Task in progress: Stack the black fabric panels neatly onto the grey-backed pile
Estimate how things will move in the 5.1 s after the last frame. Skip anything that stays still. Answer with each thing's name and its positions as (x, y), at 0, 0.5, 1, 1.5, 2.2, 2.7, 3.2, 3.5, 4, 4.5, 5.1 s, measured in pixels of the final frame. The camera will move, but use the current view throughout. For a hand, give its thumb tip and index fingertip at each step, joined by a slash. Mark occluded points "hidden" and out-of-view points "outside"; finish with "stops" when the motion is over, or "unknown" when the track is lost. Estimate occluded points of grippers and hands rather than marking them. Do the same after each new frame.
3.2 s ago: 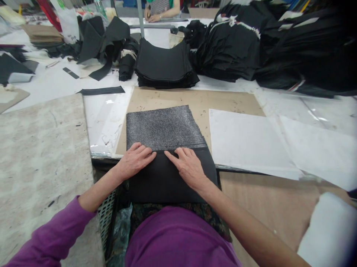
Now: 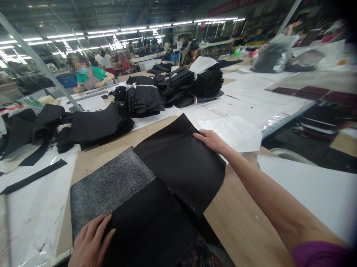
black fabric panel: (183, 159) (190, 156) (194, 154) stops
black fabric panel: (148, 226) (148, 226) (145, 235) (142, 234) (143, 215) (137, 216) (144, 221) (142, 232) (142, 227) (142, 228) (138, 234)
left hand: (110, 233)/(115, 217) (113, 230)/(107, 220) (146, 190)/(147, 186) (148, 187)/(148, 185) (147, 190)/(151, 191) (131, 201)/(131, 195) (93, 220)/(93, 208) (145, 190)/(146, 184) (142, 189)/(144, 185) (142, 192)/(148, 187) (143, 193)/(147, 187)
right hand: (194, 135)/(196, 140) (201, 145)/(202, 134) (154, 186)/(148, 182) (155, 186)/(148, 181) (157, 185)/(150, 181) (154, 188)/(153, 185) (154, 188)/(153, 187) (153, 188)/(153, 186) (155, 179)/(152, 180) (159, 181)/(154, 183) (154, 189)/(149, 184)

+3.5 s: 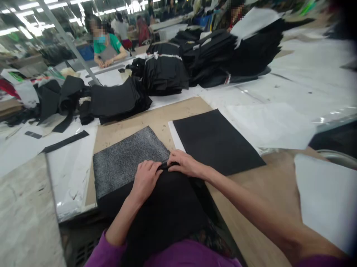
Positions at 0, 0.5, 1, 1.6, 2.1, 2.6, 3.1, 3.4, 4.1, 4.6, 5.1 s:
black fabric panel: (157, 208) (157, 203) (158, 204) (154, 208) (150, 211) (143, 211) (137, 209) (135, 208) (131, 206) (130, 206) (134, 207)
left hand: (161, 171)/(162, 165) (158, 169)/(160, 166) (157, 172)/(163, 168) (159, 173)/(163, 168) (139, 182)/(146, 177) (135, 186)/(142, 179) (120, 195)/(128, 187) (119, 196)/(126, 188) (104, 204)/(114, 195) (94, 208)/(103, 199) (88, 217)/(97, 204)
right hand: (169, 170)/(169, 168) (172, 162)/(168, 163) (175, 164)/(170, 166) (171, 172)/(165, 166) (167, 177)/(154, 170) (151, 185)/(144, 177) (147, 186)/(136, 181) (132, 193)/(127, 186) (122, 199)/(115, 193) (117, 202)/(107, 197) (117, 203)/(107, 197)

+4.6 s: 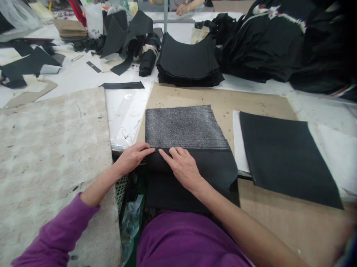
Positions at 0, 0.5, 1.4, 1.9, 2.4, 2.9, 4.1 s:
black fabric panel: (189, 169) (191, 171) (194, 168) (209, 171) (259, 177) (272, 168) (284, 158)
left hand: (146, 153)/(155, 151) (141, 157)/(149, 151) (166, 158)/(163, 150) unknown
right hand: (169, 159)/(161, 150) (169, 159)/(160, 150) (228, 161)/(226, 154) (191, 167)/(193, 161) (335, 146)/(322, 155) (328, 161)/(329, 170) (328, 156)/(342, 148)

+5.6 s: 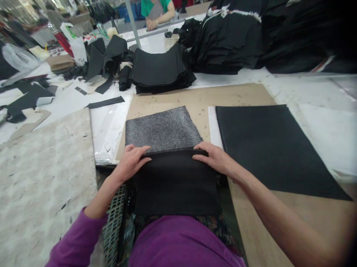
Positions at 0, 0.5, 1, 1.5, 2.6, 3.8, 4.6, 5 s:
black fabric panel: (174, 182) (180, 182) (183, 177) (183, 175) (178, 179) (163, 173) (158, 171) (158, 170)
left hand: (150, 159)/(151, 148) (159, 153)/(161, 145) (189, 152)/(191, 147) (188, 150)/(194, 149) (182, 154)/(187, 150) (143, 159)/(151, 155) (132, 159)/(139, 156) (129, 162)/(138, 157)
right hand: (194, 156)/(194, 152) (196, 155)/(195, 156) (205, 149)/(202, 146) (207, 148)/(201, 149) (198, 158)/(191, 149) (174, 161)/(163, 152) (153, 163)/(145, 154) (152, 163)/(143, 155)

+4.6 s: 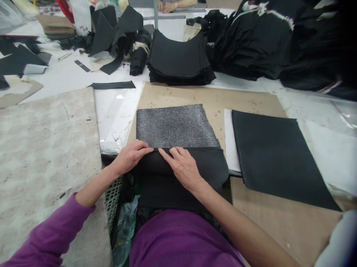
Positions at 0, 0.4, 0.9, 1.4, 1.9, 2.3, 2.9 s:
black fabric panel: (180, 169) (179, 168) (181, 170) (185, 174) (188, 168) (190, 180) (277, 156)
left hand: (146, 153)/(153, 150) (143, 155)/(152, 151) (131, 158)/(140, 152) (158, 159)/(162, 153) (162, 158)/(160, 152) (160, 167)/(159, 154) (161, 162)/(161, 143)
right hand: (170, 159)/(161, 149) (168, 160)/(159, 150) (169, 159)/(159, 150) (178, 159)/(171, 150) (229, 157)/(220, 150) (182, 160)/(180, 159) (324, 148)/(320, 156)

